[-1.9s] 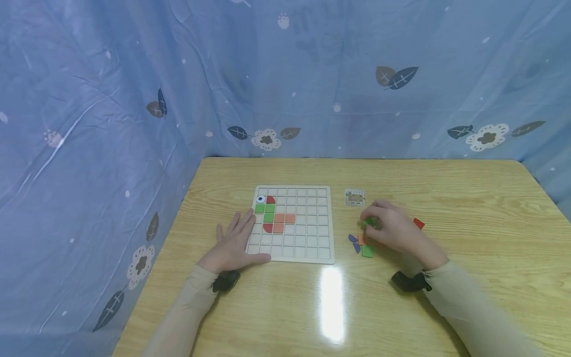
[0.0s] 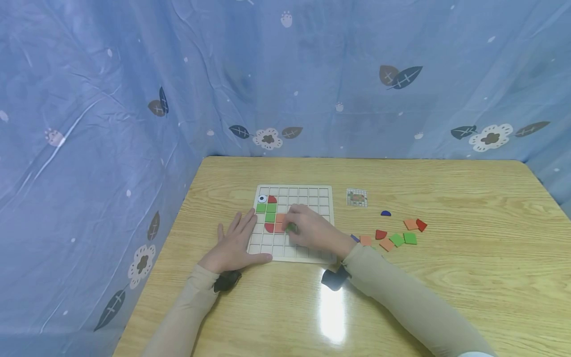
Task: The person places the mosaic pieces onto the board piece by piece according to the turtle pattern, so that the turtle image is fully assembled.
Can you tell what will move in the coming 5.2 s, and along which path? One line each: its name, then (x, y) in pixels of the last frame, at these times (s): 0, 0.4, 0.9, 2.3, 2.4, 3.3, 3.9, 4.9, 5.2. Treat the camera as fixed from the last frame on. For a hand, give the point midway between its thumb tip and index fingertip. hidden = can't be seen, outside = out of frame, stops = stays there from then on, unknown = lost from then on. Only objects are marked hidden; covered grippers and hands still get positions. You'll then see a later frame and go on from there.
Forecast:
green square tile: (370, 251) (370, 251) (370, 251) (369, 250) (370, 250) (371, 250) (351, 235) (305, 215) (303, 216)
right hand: (289, 234) (288, 235) (293, 235) (368, 251) (368, 253) (368, 254) (348, 239) (301, 222) (300, 223)

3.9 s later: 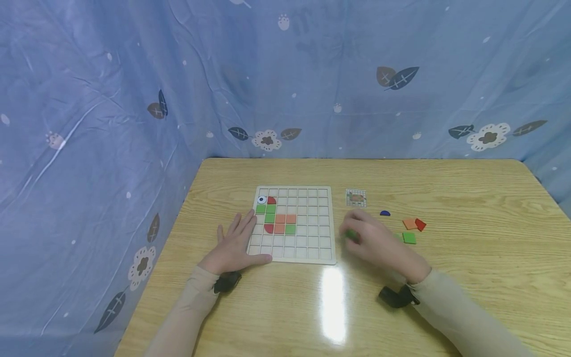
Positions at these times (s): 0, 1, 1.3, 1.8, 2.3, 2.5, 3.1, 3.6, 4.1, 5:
green square tile: (350, 235) (304, 215) stops
orange square tile: hidden hidden hidden hidden hidden hidden hidden hidden (365, 238) (355, 232)
right hand: (347, 239) (300, 223) (299, 223) (300, 225) (301, 223) (305, 222) (332, 221) (355, 229) (364, 243) (351, 237)

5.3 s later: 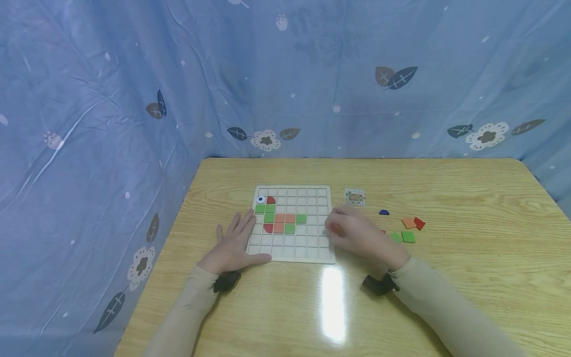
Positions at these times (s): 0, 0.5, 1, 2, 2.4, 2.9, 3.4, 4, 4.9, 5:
orange square tile: (336, 228) (306, 226) (301, 226) stops
orange square tile: (385, 243) (385, 243) (385, 243) (385, 243) (385, 243) (385, 243) (385, 243) (386, 244) (376, 240) (374, 239)
right hand: (331, 234) (303, 232) (300, 233) (305, 235) (326, 235) (358, 238) (381, 245) (385, 248) (372, 246) (370, 245)

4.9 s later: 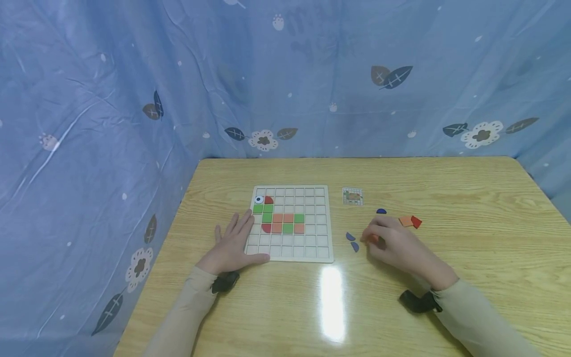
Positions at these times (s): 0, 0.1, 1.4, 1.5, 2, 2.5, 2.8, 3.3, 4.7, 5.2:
orange square tile: (374, 239) (371, 237) (312, 215) stops
green square tile: (391, 237) (391, 237) (391, 237) (391, 237) (391, 237) (391, 237) (391, 237) hidden (373, 235) (344, 230)
right hand: (370, 245) (368, 243) (308, 221) (307, 222) (308, 224) (310, 224) (323, 226) (357, 236) (371, 240) (341, 236)

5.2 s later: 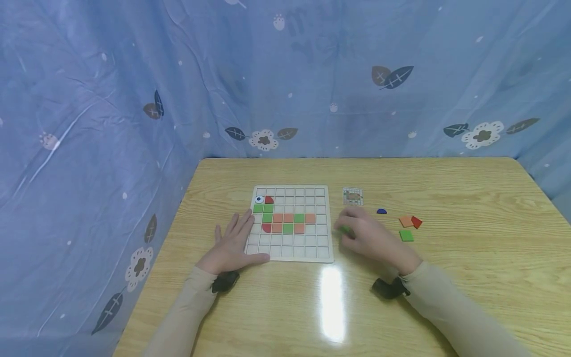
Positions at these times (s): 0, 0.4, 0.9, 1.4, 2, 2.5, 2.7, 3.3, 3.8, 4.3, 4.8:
green square tile: (344, 230) (322, 229) (312, 227) stops
green square tile: (406, 235) (406, 235) (406, 235) (406, 235) (406, 235) (406, 235) (406, 235) (405, 237) (409, 237) (399, 235) (353, 217)
right hand: (341, 236) (321, 236) (308, 234) (308, 234) (314, 232) (345, 232) (361, 233) (398, 241) (405, 243) (393, 241) (350, 223)

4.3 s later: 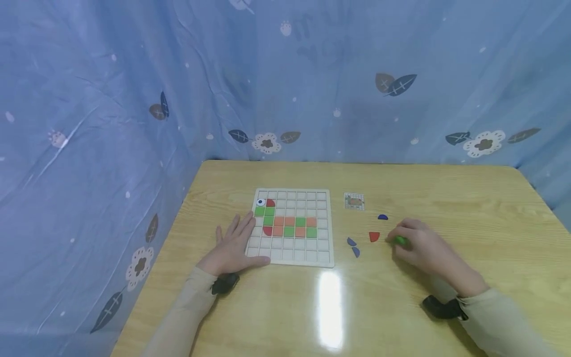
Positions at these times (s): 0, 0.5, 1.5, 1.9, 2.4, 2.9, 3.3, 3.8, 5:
green square tile: (401, 240) (354, 221) (292, 209) stops
right hand: (394, 247) (352, 227) (289, 216) (287, 217) (288, 218) (300, 217) (320, 219) (354, 220) (404, 232)

